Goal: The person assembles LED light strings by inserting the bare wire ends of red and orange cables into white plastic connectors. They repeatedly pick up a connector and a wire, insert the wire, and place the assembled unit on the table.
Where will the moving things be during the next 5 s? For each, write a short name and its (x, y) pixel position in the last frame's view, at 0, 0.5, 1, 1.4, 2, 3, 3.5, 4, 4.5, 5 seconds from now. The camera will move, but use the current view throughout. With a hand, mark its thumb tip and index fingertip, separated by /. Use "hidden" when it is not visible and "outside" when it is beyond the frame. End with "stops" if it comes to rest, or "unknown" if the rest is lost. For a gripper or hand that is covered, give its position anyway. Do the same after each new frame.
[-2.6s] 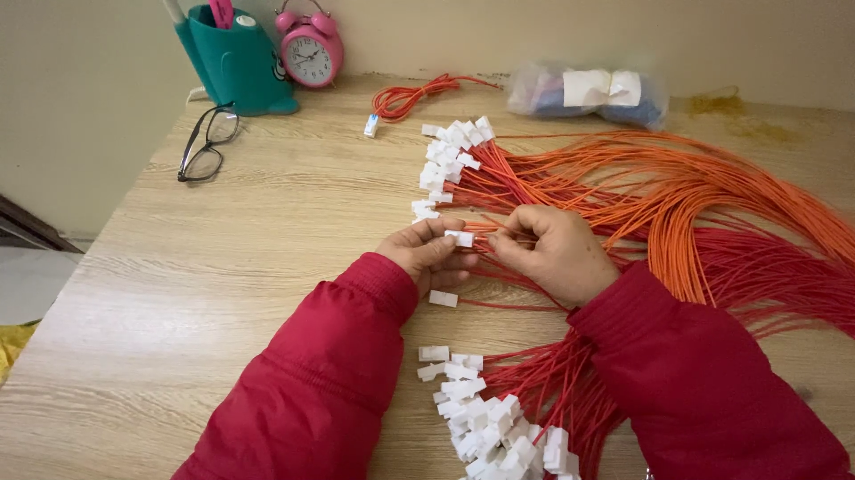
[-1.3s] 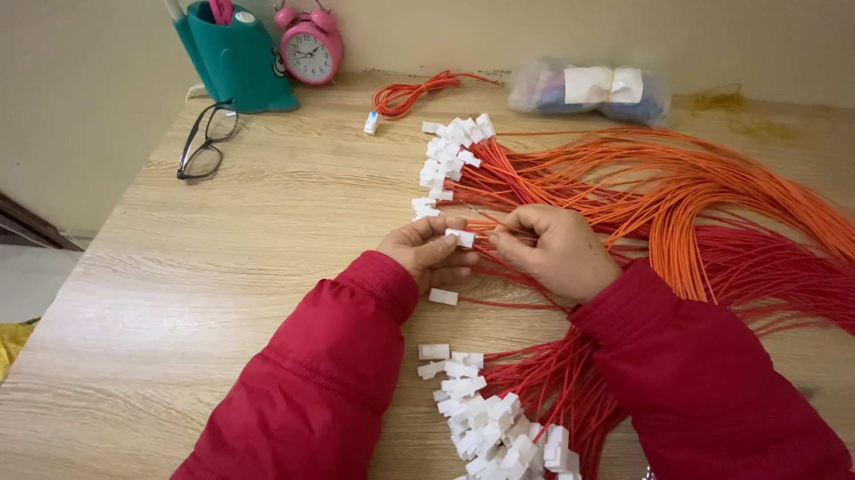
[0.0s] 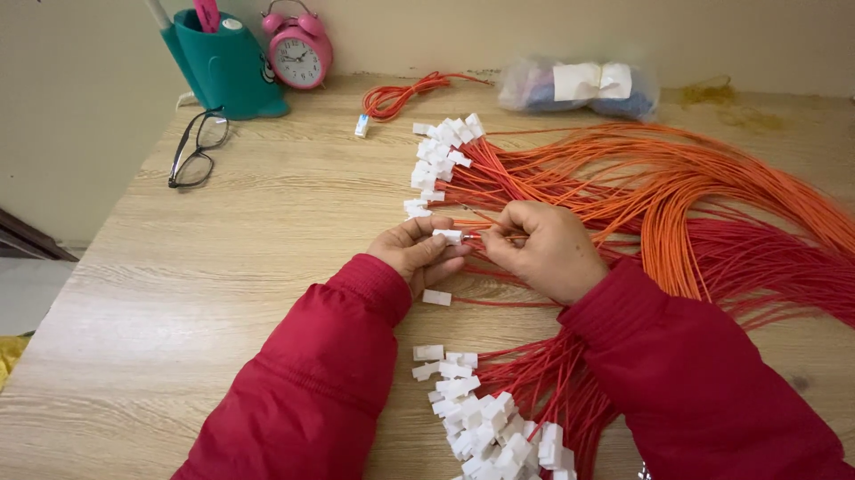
right hand: (488, 236)/(497, 241) (489, 239)/(500, 239) (486, 240)/(493, 240) (488, 242)/(495, 242) (486, 242)/(496, 244) (485, 239)/(495, 240) (485, 241)/(496, 241) (481, 244)/(490, 243) (480, 243)/(489, 242) (478, 243)/(479, 240)

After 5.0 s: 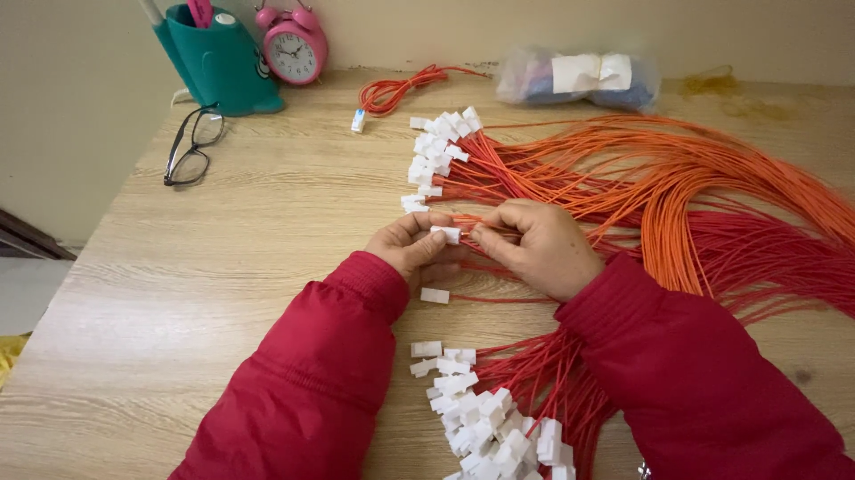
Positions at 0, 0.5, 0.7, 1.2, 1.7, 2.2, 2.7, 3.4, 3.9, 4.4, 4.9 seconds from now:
white connector with red wire: (434, 295) (434, 295) (434, 295) (434, 295) (434, 295) (434, 295) (434, 295) (434, 295) (434, 277) (436, 281) (455, 238)
left hand: (446, 236)/(447, 222) (444, 234)/(446, 222) (445, 235)/(447, 222) (446, 237)/(448, 224) (446, 239)/(449, 227) (444, 235)/(446, 222) (445, 235)/(447, 224) (443, 230)/(444, 216) (442, 225)/(436, 202) (432, 213)/(439, 203) (441, 223)/(452, 196)
right hand: (475, 238)/(476, 235) (472, 239)/(478, 241) (475, 238)/(480, 240) (475, 237)/(482, 238) (473, 241)/(478, 242) (474, 238)/(479, 235) (473, 236)/(478, 238) (479, 217)/(481, 224) (470, 295)/(479, 276) (476, 290)/(490, 282) (500, 265)/(499, 262)

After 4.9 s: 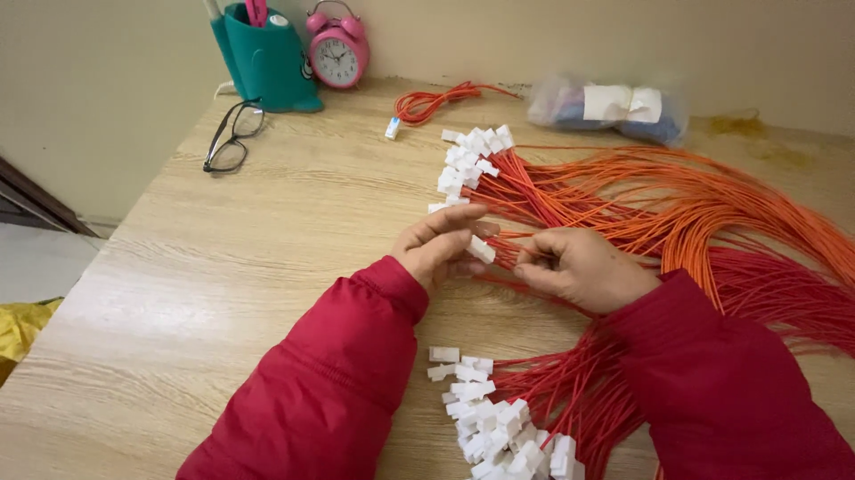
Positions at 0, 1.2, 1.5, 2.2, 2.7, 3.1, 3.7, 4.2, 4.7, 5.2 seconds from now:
white connector with red wire: (481, 249) (470, 236) (470, 236) (471, 237) (474, 238) (473, 238) (475, 238) (473, 241) (473, 241) (479, 245)
orange wire: (520, 249) (512, 238) (515, 236) (513, 240) (507, 241) (506, 243) stops
left hand: (470, 234)/(482, 209) (462, 226)/(466, 222) (462, 227)/(466, 223) (463, 227)/(466, 224) (467, 228)/(468, 225) (466, 229)/(469, 225) (466, 231)/(468, 225) (467, 233)/(471, 227) stops
right hand: (522, 280)/(521, 277) (520, 244)/(516, 244) (526, 241)/(522, 241) (520, 244)/(520, 246) (513, 244)/(516, 245) (510, 245)/(517, 247) (513, 243)/(517, 249) (511, 245)/(521, 250) stops

